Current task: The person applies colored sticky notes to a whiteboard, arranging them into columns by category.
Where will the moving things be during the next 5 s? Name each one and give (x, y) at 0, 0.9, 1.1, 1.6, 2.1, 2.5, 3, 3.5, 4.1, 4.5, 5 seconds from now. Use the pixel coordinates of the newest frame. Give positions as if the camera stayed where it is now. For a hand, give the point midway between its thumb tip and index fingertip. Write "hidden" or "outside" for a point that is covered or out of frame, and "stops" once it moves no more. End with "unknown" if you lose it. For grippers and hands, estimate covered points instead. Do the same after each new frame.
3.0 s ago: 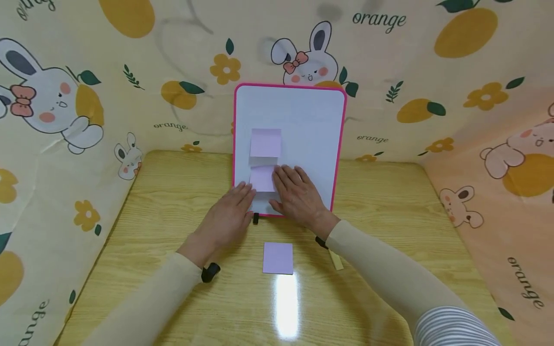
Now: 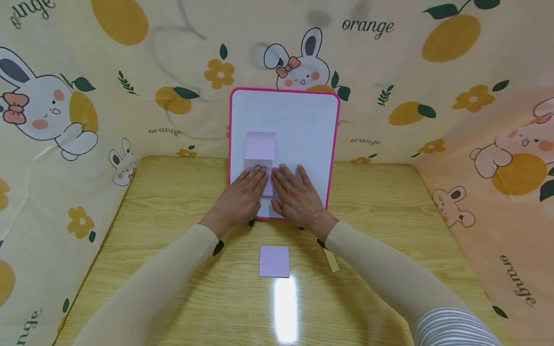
narrow yellow sticky note pad: (331, 259) (331, 259) (331, 259) (331, 259) (331, 259) (331, 259) (331, 259) (331, 259) (333, 256) (323, 254) (309, 259)
left hand: (266, 188) (252, 189) (257, 188) (258, 190) (254, 201) (253, 207) (264, 226) (292, 256) (300, 273) (300, 271) (307, 263)
right hand: (278, 189) (275, 187) (276, 187) (276, 187) (277, 199) (279, 207) (315, 209) (342, 234) (342, 264) (332, 268) (318, 273)

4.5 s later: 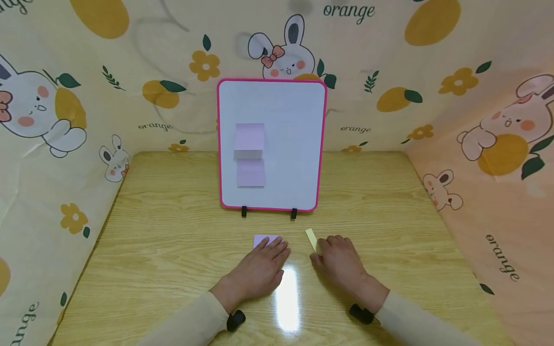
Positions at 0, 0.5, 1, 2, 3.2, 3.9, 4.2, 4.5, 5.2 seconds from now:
purple square sticky note pad: (264, 244) (264, 244) (264, 244) (259, 245) (245, 248) (238, 240) stops
narrow yellow sticky note pad: (313, 241) (300, 247) (300, 245) (295, 241) (293, 238) (289, 241) (288, 242) (288, 246) (287, 247)
left hand: (292, 259) (299, 251) (297, 251) (293, 259) (292, 259) (287, 257) (284, 241) (286, 244) unknown
right hand: (323, 255) (309, 260) (309, 254) (310, 243) (305, 240) (298, 239) (297, 244) (296, 249) (292, 259)

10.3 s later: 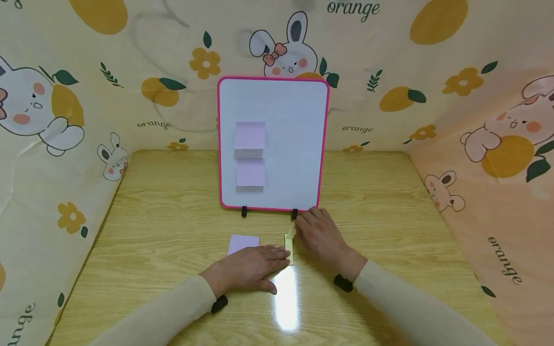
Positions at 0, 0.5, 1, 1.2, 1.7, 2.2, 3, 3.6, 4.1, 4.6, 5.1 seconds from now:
narrow yellow sticky note strip: (291, 232) (298, 206) (298, 189) (296, 187) (303, 158) (301, 134) (296, 135) (295, 138) stops
left hand: (289, 275) (288, 276) (290, 272) (291, 270) (291, 271) (291, 271) (291, 271) (291, 272) (291, 271) (293, 252) (291, 162)
right hand: (304, 226) (309, 210) (309, 193) (308, 191) (314, 163) (313, 140) (308, 139) (302, 144) (300, 151) (300, 154) (300, 157)

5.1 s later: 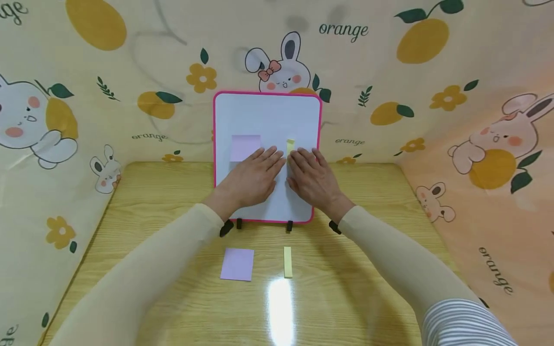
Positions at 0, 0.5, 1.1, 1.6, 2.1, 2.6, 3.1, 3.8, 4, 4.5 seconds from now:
left hand: (285, 173) (290, 163) (294, 157) (291, 156) (289, 157) (295, 157) (288, 158) (284, 194) (284, 210) (285, 251)

